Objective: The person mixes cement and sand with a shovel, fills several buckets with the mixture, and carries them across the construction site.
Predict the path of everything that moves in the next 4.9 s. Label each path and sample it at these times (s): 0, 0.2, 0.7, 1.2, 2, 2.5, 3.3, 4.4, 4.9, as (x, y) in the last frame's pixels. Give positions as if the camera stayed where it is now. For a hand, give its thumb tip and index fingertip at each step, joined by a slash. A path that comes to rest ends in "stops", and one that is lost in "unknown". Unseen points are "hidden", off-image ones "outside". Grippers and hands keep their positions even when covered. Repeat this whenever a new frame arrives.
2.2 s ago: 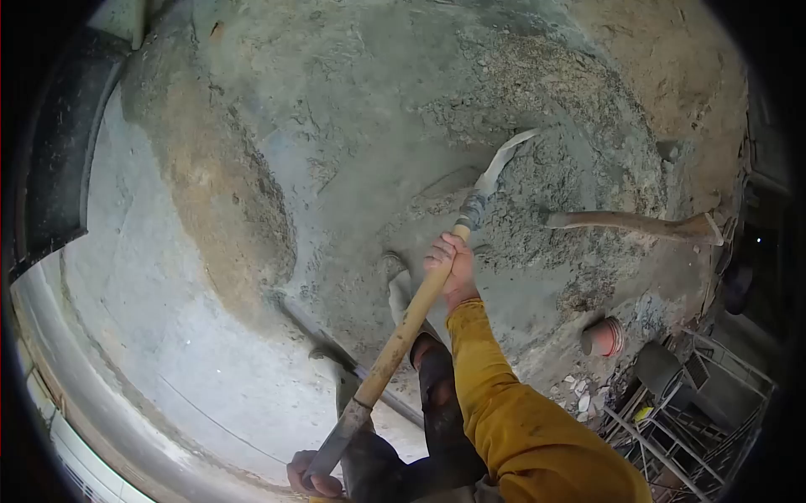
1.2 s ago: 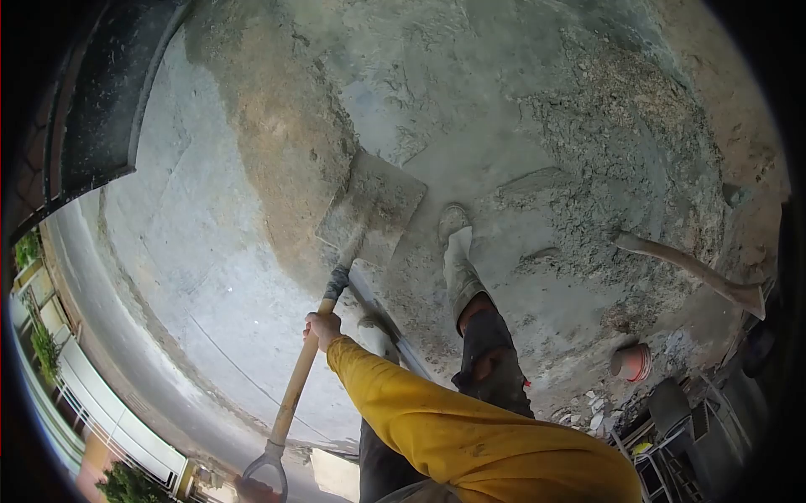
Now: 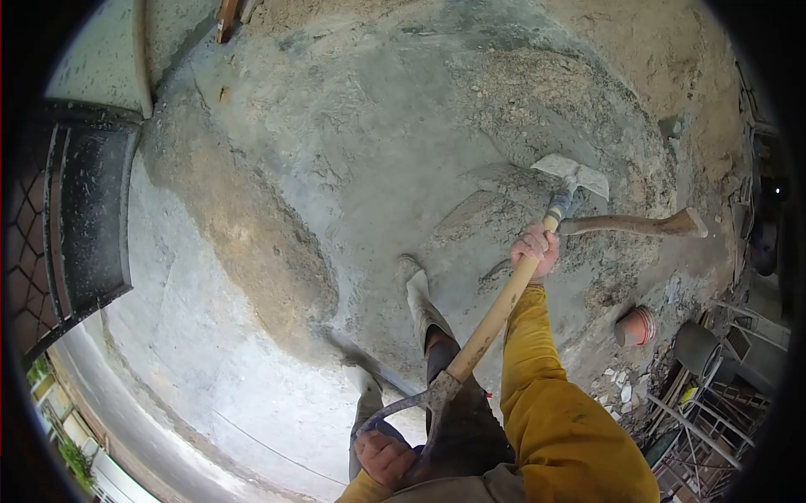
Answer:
shovel with wooden shaft and D-grip: (510, 296) (450, 303) (364, 260) (455, 220) (444, 353) (398, 364) (474, 502) (553, 502) (572, 485)
left hand: (419, 455)/(414, 455) (342, 457)/(340, 459) (229, 409)/(250, 426) (302, 360)/(310, 370) (365, 480)/(359, 479) outside outside (607, 431)/(606, 426) (635, 388)/(632, 385)
right hand: (550, 232)/(547, 238) (459, 249)/(462, 249) (355, 243)/(359, 245) (461, 189)/(466, 194) (451, 305)/(457, 309) (378, 358)/(385, 361) (474, 433)/(474, 438) (552, 491)/(550, 496) (572, 477)/(572, 478)

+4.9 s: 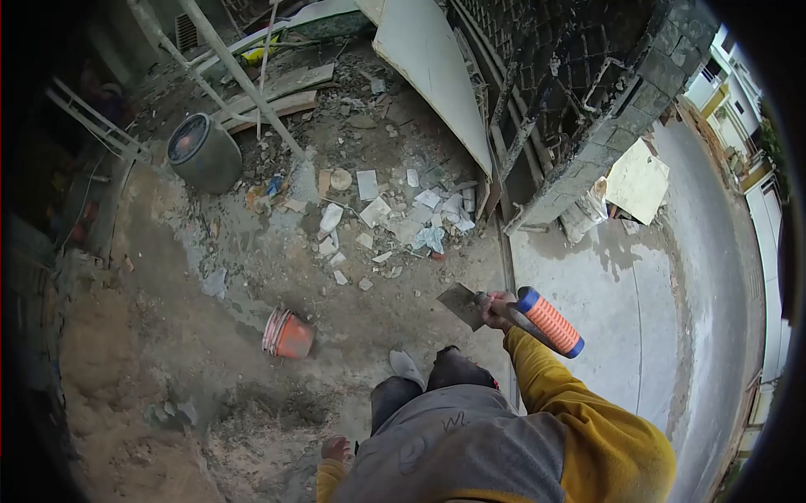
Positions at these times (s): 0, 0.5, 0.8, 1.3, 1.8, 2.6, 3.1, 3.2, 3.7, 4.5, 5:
shovel with wooden shaft and D-grip: (501, 312) (492, 231) (511, 206) (530, 166) (408, 279) stops
cement-stained orange bucket with pale rim: hidden hidden hidden hidden hidden hidden hidden hidden (260, 354) (282, 356) (298, 353)
cement-stained orange bucket: (290, 334) (290, 334) (290, 334) (290, 334) (290, 334) (290, 334) (290, 334) (290, 334) (287, 340) (299, 347) (308, 350)
left hand: (341, 440)/(343, 437) (305, 367)/(308, 365) (326, 351)/(331, 349) (347, 340)/(351, 344) (376, 356)/(378, 356) (416, 474)/(417, 471) (403, 477)/(401, 477) (398, 467)/(394, 472) (388, 449)/(382, 466) (388, 441)/(382, 456) (394, 440)/(391, 457)
right hand: (488, 296)/(489, 295) (486, 210)/(483, 211) (500, 188)/(497, 191) (541, 157)/(529, 164) (468, 205)/(467, 211) (339, 329)/(342, 328) (251, 440)/(254, 437) (257, 435)/(259, 431) (279, 346)/(274, 341) (277, 337)/(270, 329) (295, 344)/(290, 338)

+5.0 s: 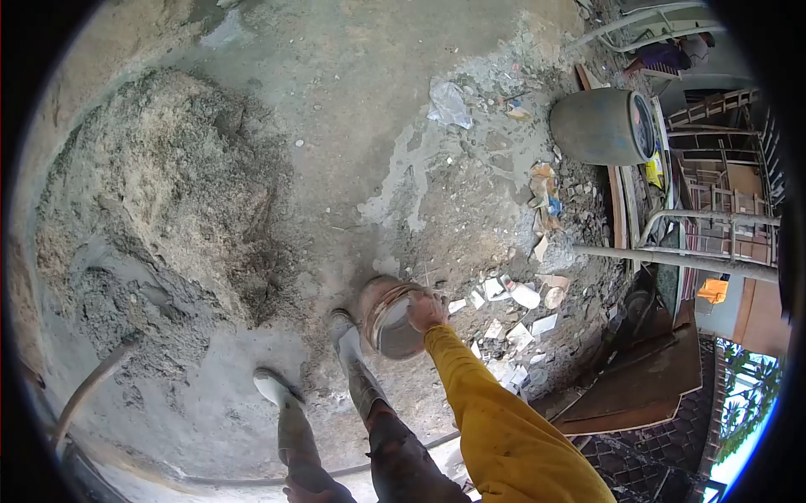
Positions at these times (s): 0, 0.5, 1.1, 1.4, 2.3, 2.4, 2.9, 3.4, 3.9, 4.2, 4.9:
cement-stained orange bucket with pale rim: (401, 324) (396, 319) (347, 255) (336, 192) (340, 185) stops
cement-stained dull red bucket: hidden hidden (379, 317) (379, 317) (405, 309) (416, 313) (439, 237) stops
cement-stained orange bucket with red-white rim: hidden hidden hidden hidden hidden (389, 304) (389, 304) (389, 304) (389, 304) (411, 312) (371, 354)
cement-stained orange bucket: (388, 312) (385, 306) (385, 306) (385, 306) (385, 306) (385, 306) (385, 306) (385, 306) (385, 306) (413, 313) (377, 340)
left hand: (330, 492)/(287, 477) (330, 489)/(283, 473) (327, 491)/(284, 474) (331, 492)/(287, 476) (332, 489)/(289, 470) (333, 489)/(290, 469) (335, 490)/(291, 471) (335, 489)/(292, 470) (330, 489)/(289, 468) (323, 494)/(282, 470) (282, 495)/(248, 465)
right hand: (409, 309)/(412, 293) (403, 358)/(419, 352) (363, 244)/(379, 265) (341, 200)/(350, 201) (430, 315)/(438, 329) (446, 304)/(456, 321) (471, 218)/(476, 239) (448, 273)/(454, 264) (427, 317)/(428, 323) (449, 313)/(447, 331) (417, 334)/(413, 351)

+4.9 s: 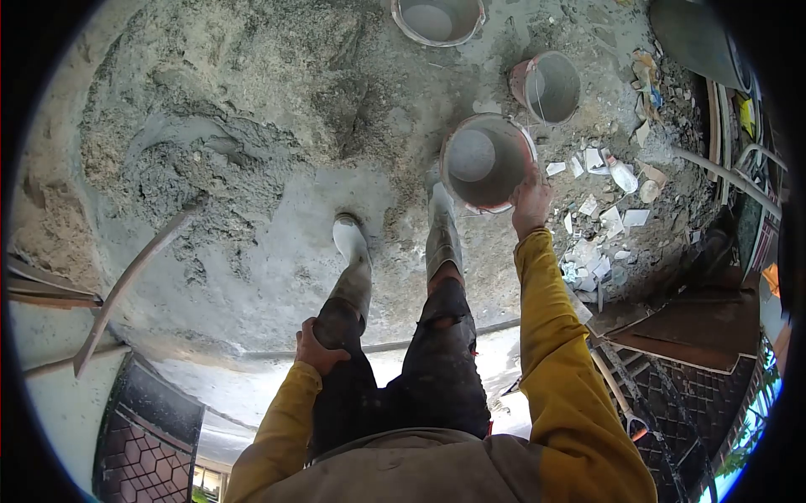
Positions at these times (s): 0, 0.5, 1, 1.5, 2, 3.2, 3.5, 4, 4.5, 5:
cement-stained orange bucket with red-white rim: (487, 162) (448, 148) (492, 120) (422, 227) (395, 247) (493, 164) (505, 138) stops
cement-stained orange bucket: (487, 162) (445, 149) (486, 106) (422, 231) (393, 252) (387, 249) (387, 249) (384, 242) (420, 188) (429, 193)
left hand: (346, 357)/(312, 319) (369, 379)/(336, 348) (371, 384)/(341, 353) (370, 385)/(340, 354) (379, 390)/(346, 363) (383, 383)/(350, 356) (382, 384)/(349, 356) (377, 388)/(345, 359) (360, 382)/(330, 350) (344, 376)/(314, 345)
right hand: (533, 160)/(528, 178) (526, 152)/(521, 178) (492, 200)/(470, 207) (437, 226)/(430, 244) (415, 258)/(409, 274) (504, 189)/(510, 195) (465, 235)/(465, 232) (401, 264)/(391, 267) (422, 201)/(421, 198) (449, 203)/(451, 198)

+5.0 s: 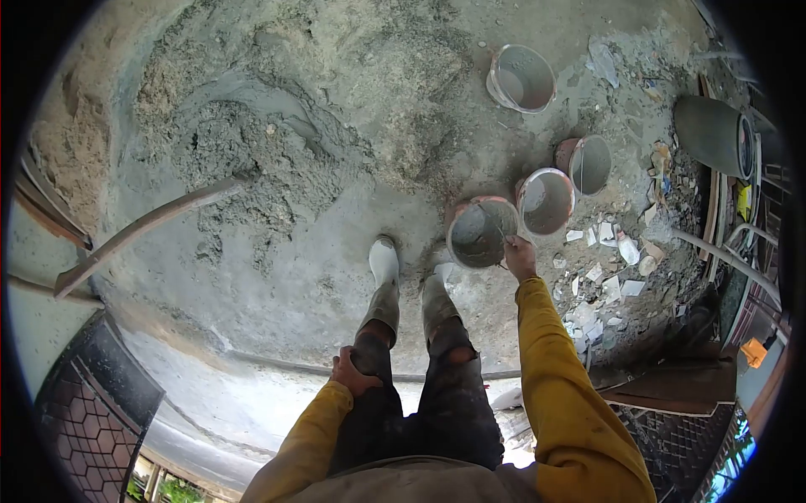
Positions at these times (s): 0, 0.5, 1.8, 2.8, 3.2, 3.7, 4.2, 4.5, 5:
hoe with long wooden handle: (145, 223) (145, 223) (192, 247) (241, 248) (197, 179) (159, 206) (172, 202) (185, 245) (146, 191)
left hand: (379, 383)/(350, 348) (359, 364)/(327, 330) (177, 353)/(174, 351) (153, 268)/(156, 260) (123, 186)/(133, 172) (78, 228)/(80, 221) (81, 264)/(81, 257) (99, 238)/(100, 233) (81, 182)/(83, 177)
right hand: (504, 242)/(504, 238) (480, 251)/(489, 246) (186, 234)/(191, 235) (290, 232)/(290, 235) (274, 172)/(276, 175) (133, 185)/(135, 185) (165, 190)/(162, 195) (202, 233)/(198, 235) (181, 186)/(177, 188)

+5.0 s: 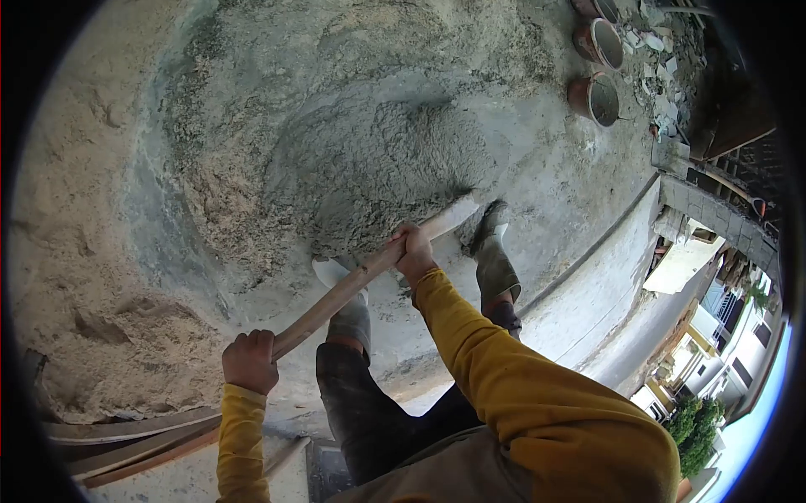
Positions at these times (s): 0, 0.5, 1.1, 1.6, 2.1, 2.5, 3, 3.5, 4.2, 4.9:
hoe with long wooden handle: (378, 264) (473, 264) (464, 244) (492, 209) (466, 188) (544, 128) (484, 194) (493, 144) (545, 125) (465, 211)
left hand: (268, 356)/(269, 347) (365, 388)/(361, 377) (442, 407)/(421, 385) (366, 339)/(363, 332) (444, 345)/(436, 339) (464, 277)/(459, 269) (457, 382)/(450, 376) (446, 260)/(438, 246) (444, 216)/(446, 202) (372, 394)/(369, 398)
right hand: (401, 226)/(401, 232) (482, 220)/(485, 226) (448, 211)/(447, 214) (497, 184)/(498, 185) (456, 157)/(457, 163) (542, 96)/(541, 104) (478, 191)/(481, 195) (503, 97)/(503, 99) (552, 99)/(554, 104) (451, 214)/(457, 215)

